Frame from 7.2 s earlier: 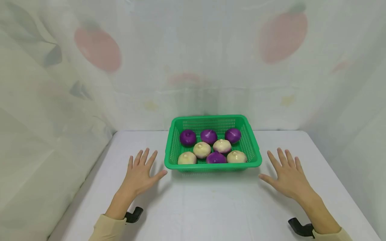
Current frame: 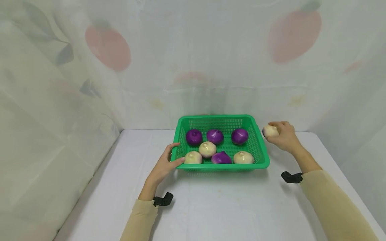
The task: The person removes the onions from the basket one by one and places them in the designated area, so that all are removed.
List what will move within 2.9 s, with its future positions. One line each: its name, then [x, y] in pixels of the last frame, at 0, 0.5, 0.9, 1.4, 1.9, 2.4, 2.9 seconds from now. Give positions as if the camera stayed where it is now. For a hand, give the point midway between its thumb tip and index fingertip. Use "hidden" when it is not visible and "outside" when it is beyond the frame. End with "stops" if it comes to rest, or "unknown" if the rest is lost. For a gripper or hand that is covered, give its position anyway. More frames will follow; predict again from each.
right hand: [265, 132] [262, 136] [261, 137] [265, 130] [262, 122] [247, 123] [233, 130]

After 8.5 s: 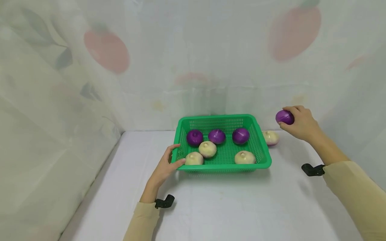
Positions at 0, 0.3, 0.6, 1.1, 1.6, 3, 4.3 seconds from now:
purple onion: [285, 118] [287, 123] [287, 129] [286, 136] stops
right hand: [280, 116] [281, 121] [282, 127] [281, 135] [281, 133] [261, 117] [232, 130]

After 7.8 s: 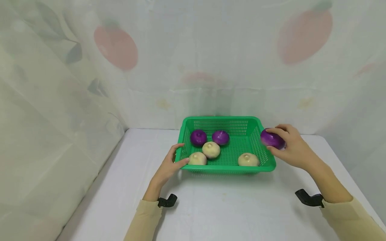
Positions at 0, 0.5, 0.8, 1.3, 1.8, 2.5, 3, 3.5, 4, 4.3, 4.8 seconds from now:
purple onion: [273, 139] [283, 145] [283, 151] [281, 158] stops
right hand: [265, 141] [277, 146] [276, 152] [273, 158] [273, 158] [278, 146] [271, 139] [253, 145] [243, 152] [241, 157] [236, 157]

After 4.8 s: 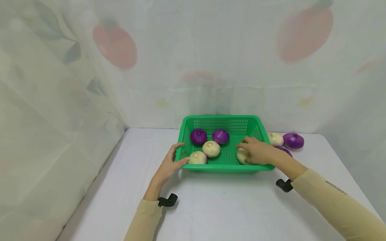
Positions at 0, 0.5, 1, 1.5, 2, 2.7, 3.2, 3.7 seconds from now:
white onion: [245, 157] [245, 156] [242, 153] [246, 147] [260, 140] [288, 139] [298, 142] [301, 151]
right hand: [237, 156] [235, 158] [234, 155] [239, 149] [253, 143] [281, 141] [291, 144] [293, 151]

